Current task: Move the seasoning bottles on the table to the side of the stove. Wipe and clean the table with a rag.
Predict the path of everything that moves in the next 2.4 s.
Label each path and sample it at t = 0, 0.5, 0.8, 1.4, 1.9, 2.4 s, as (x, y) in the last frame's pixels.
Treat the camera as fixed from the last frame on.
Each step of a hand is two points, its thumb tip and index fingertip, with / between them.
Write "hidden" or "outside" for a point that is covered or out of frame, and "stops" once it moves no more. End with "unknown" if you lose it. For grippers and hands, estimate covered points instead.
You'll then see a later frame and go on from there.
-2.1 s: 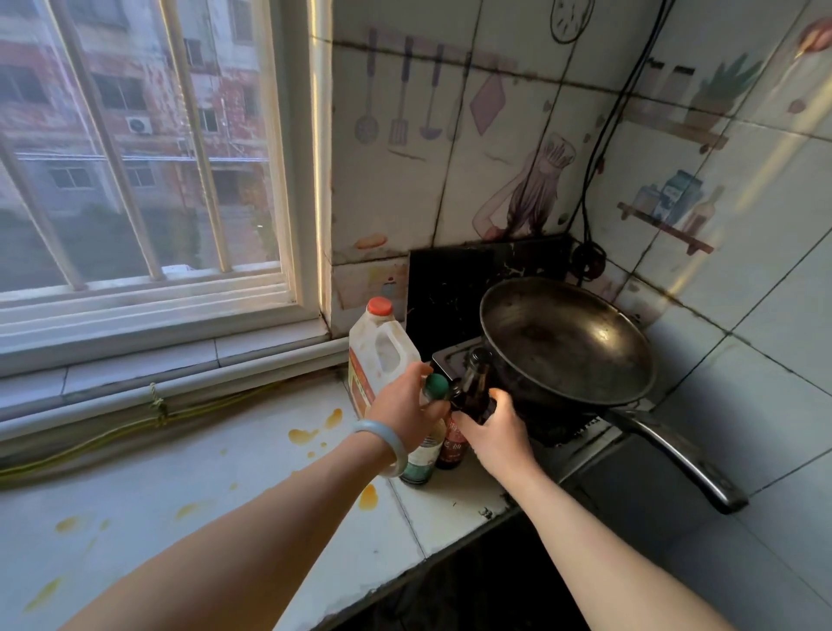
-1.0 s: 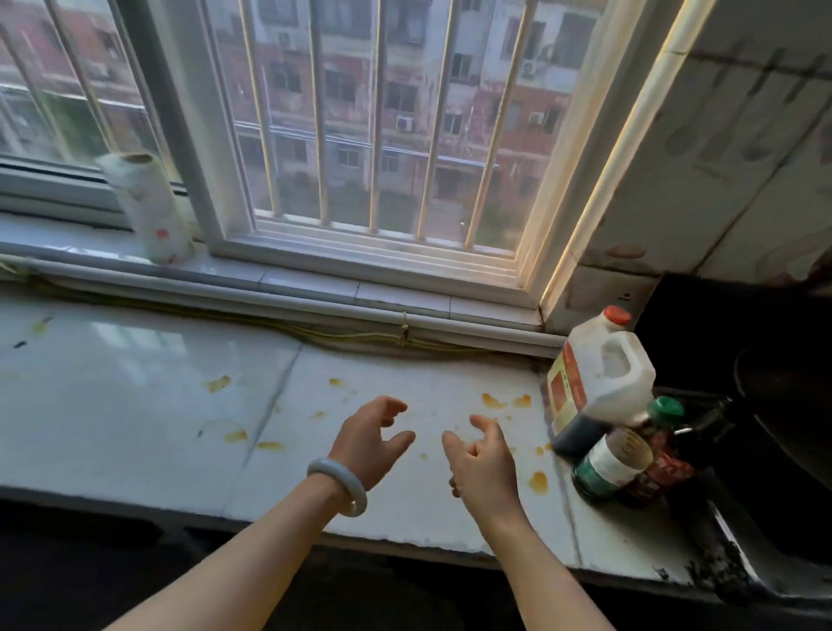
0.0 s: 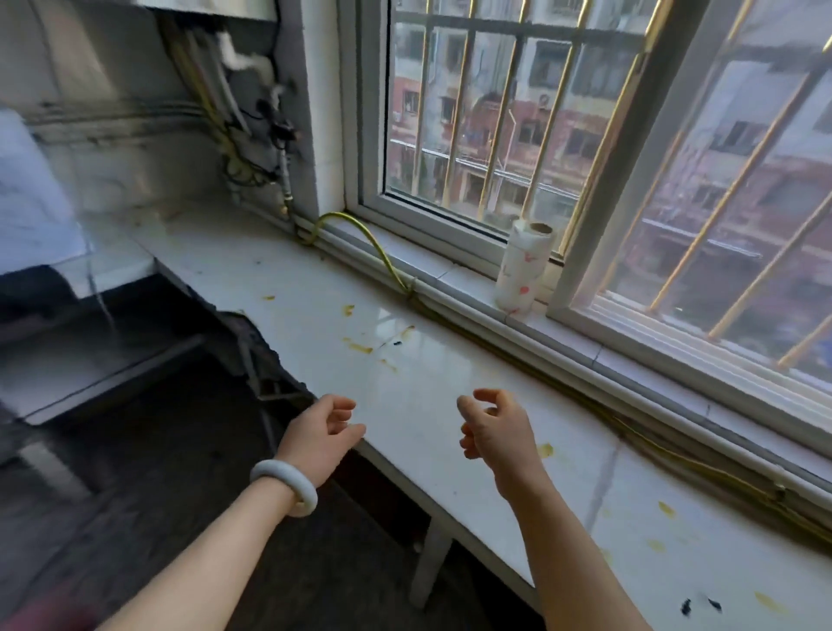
left hand: (364, 424)/(357, 405) (265, 378)/(258, 365) (248, 325)/(240, 317) (89, 284)/(83, 281) outside (10, 287)/outside
right hand: (462, 398)/(471, 391) (354, 323)/(363, 319) (303, 268)/(308, 265) (152, 218)/(161, 220) (92, 221)/(98, 225) (59, 237)/(69, 240)

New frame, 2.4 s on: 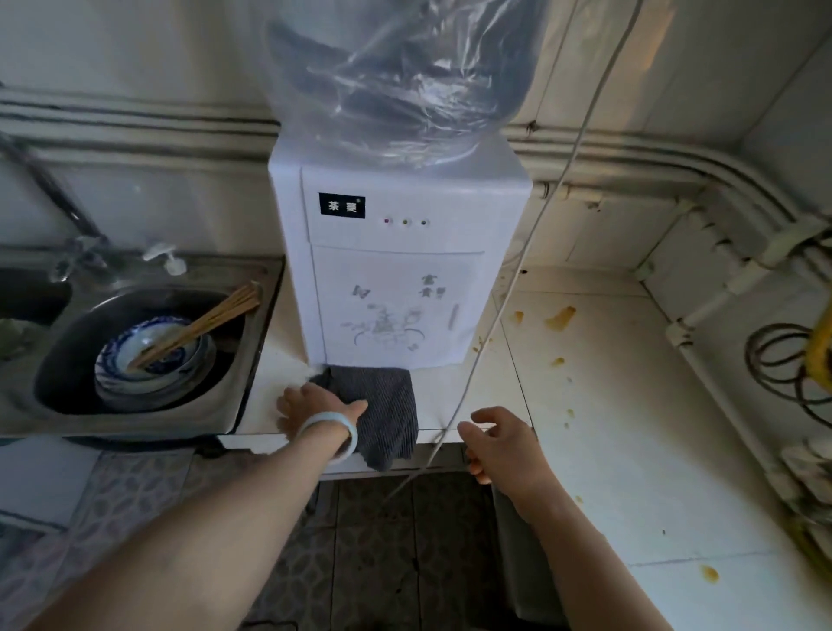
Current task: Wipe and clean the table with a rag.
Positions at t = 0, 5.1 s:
dark grey rag: (373, 410) (624, 378)
left hand: (363, 404)/(310, 401) (518, 339)/(481, 313)
right hand: (462, 422)/(468, 415) (619, 361)/(629, 366)

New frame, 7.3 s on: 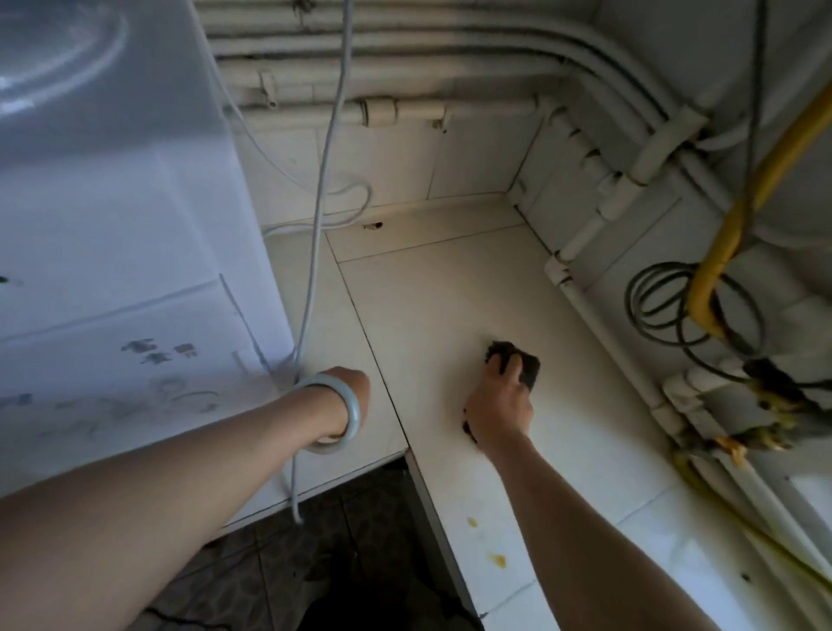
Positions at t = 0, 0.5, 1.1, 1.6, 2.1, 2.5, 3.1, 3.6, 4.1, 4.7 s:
dark grey rag: (507, 377) (422, 408) (572, 531) (668, 582) (664, 524) outside (659, 563) outside outside outside
left hand: (343, 399)/(344, 412) (365, 384)/(363, 380) (457, 427)/(463, 412) (502, 446)/(508, 455) (516, 451)/(523, 448) (589, 518)/(591, 516) (523, 477)/(532, 468) (517, 472)/(528, 465) (587, 547)/(596, 531) (552, 511)/(563, 497)
right hand: (489, 391)/(497, 359) (404, 441)/(411, 390) (556, 562)/(565, 505) (636, 604)/(660, 555) (636, 548)/(657, 493) outside (633, 596)/(655, 536) outside/(709, 628) outside outside

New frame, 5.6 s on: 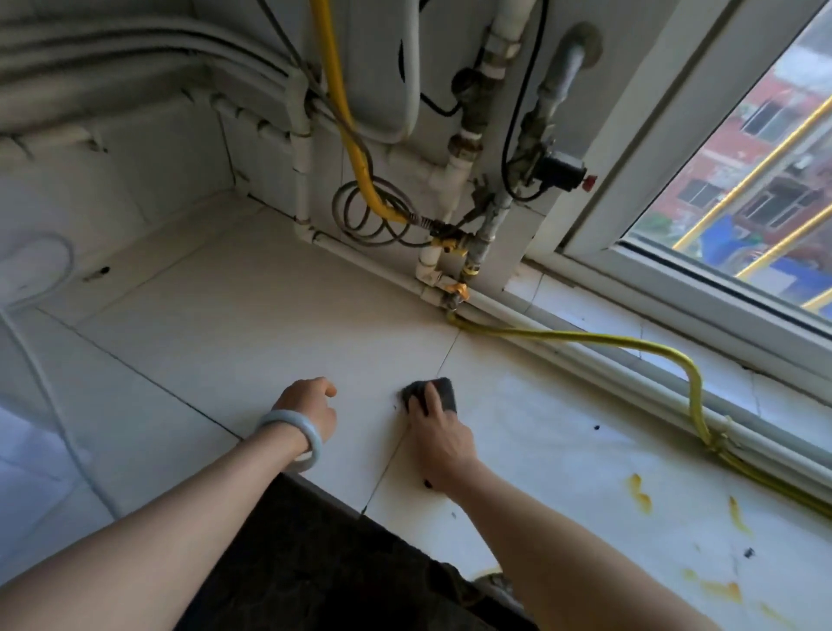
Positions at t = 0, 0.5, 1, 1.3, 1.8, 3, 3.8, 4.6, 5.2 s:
dark grey rag: (430, 405) (597, 450) (567, 421) (683, 479) (564, 487) (754, 570) (694, 527) outside outside
left hand: (322, 402)/(328, 385) (455, 427)/(464, 403) (546, 465)/(541, 424) (544, 478)/(536, 427) (524, 454)/(531, 426) (617, 508)/(606, 456) (685, 541)/(665, 484) (701, 550)/(679, 491) (718, 585)/(697, 524)
right hand: (432, 438)/(421, 395) (591, 483)/(590, 428) (553, 443)/(555, 402) (669, 497)/(674, 454) (556, 514)/(549, 465) (767, 615)/(737, 556) (709, 592)/(687, 542) outside outside

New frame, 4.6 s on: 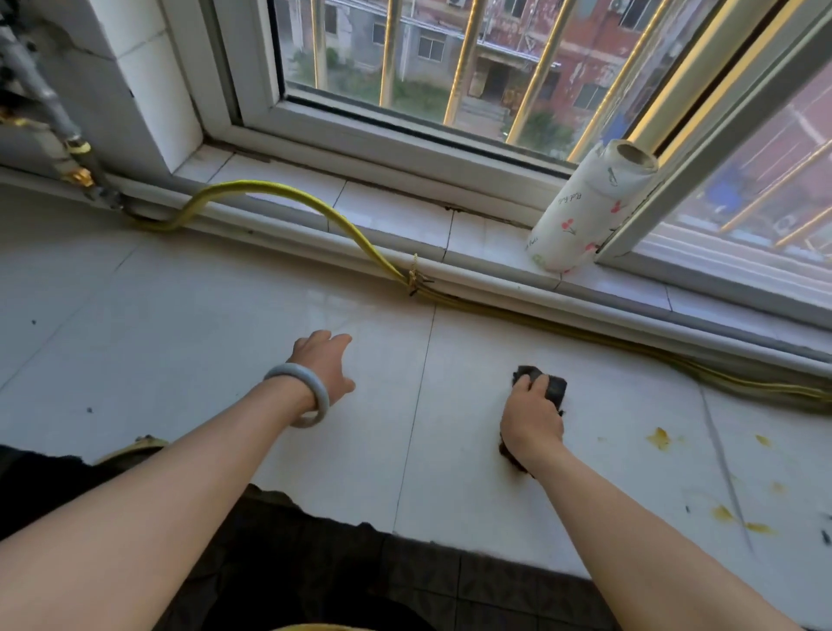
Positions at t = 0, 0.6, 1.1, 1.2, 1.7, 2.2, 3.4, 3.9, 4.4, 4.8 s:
dark grey rag: (536, 399) (510, 427) (451, 462) (494, 469) (505, 402) (662, 444) (571, 453) (665, 421) (674, 412) (653, 454)
left hand: (352, 374)/(345, 330) (368, 401)/(366, 355) (373, 417)/(377, 372) (386, 424)/(391, 378) (460, 423)/(464, 379) (536, 432)/(534, 389) (542, 432)/(542, 401) (551, 407)/(554, 378) (567, 418)/(557, 387) (570, 424)/(556, 389)
right hand: (524, 410)/(533, 372) (509, 454)/(502, 404) (450, 552)/(438, 479) (494, 553)/(480, 478) (506, 428)/(497, 382) (659, 467)/(654, 420) (561, 481)/(544, 438) (661, 444)/(655, 399) (666, 432)/(664, 390) (662, 499)/(643, 443)

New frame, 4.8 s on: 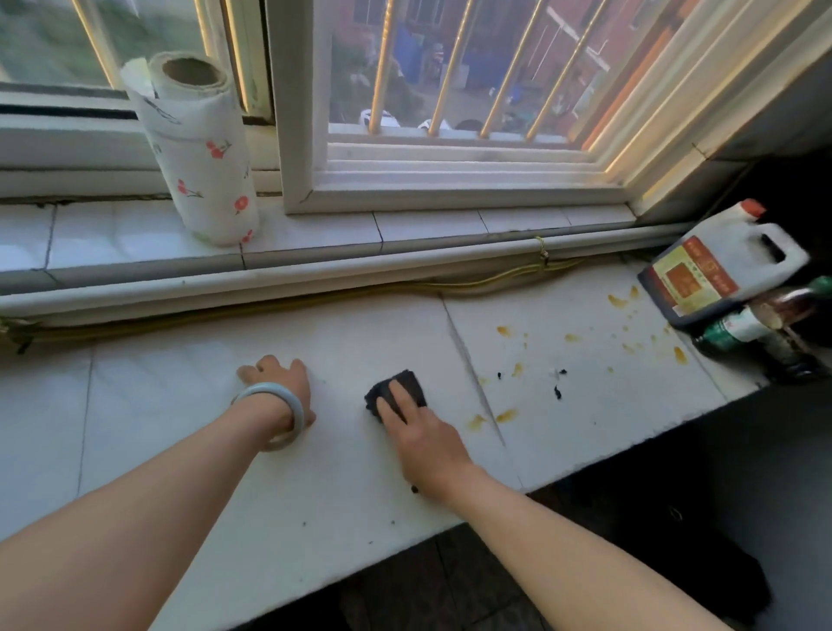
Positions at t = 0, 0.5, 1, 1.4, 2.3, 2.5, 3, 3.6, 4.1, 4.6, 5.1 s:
dark grey rag: (397, 401) (484, 375) (461, 399) (596, 380) (665, 348) (653, 341) (647, 331) (621, 303) (621, 283) (597, 334) (570, 344)
left hand: (310, 409)/(292, 375) (312, 407)/(295, 373) (373, 404)/(359, 363) (498, 373)/(476, 335) (592, 333)/(574, 303) (582, 323)/(565, 293) (577, 323)/(560, 297) (549, 328)/(540, 317) (542, 334)/(539, 313) (540, 322)/(534, 305) (451, 355)/(447, 330)
right hand: (413, 441)/(386, 394) (500, 404)/(472, 360) (473, 431)/(446, 388) (599, 369)/(606, 333) (677, 344)/(669, 318) (663, 336)/(659, 315) (652, 327)/(655, 307) (624, 303)/(614, 280) (622, 280)/(615, 263) (600, 331)/(576, 308) (572, 355)/(562, 321)

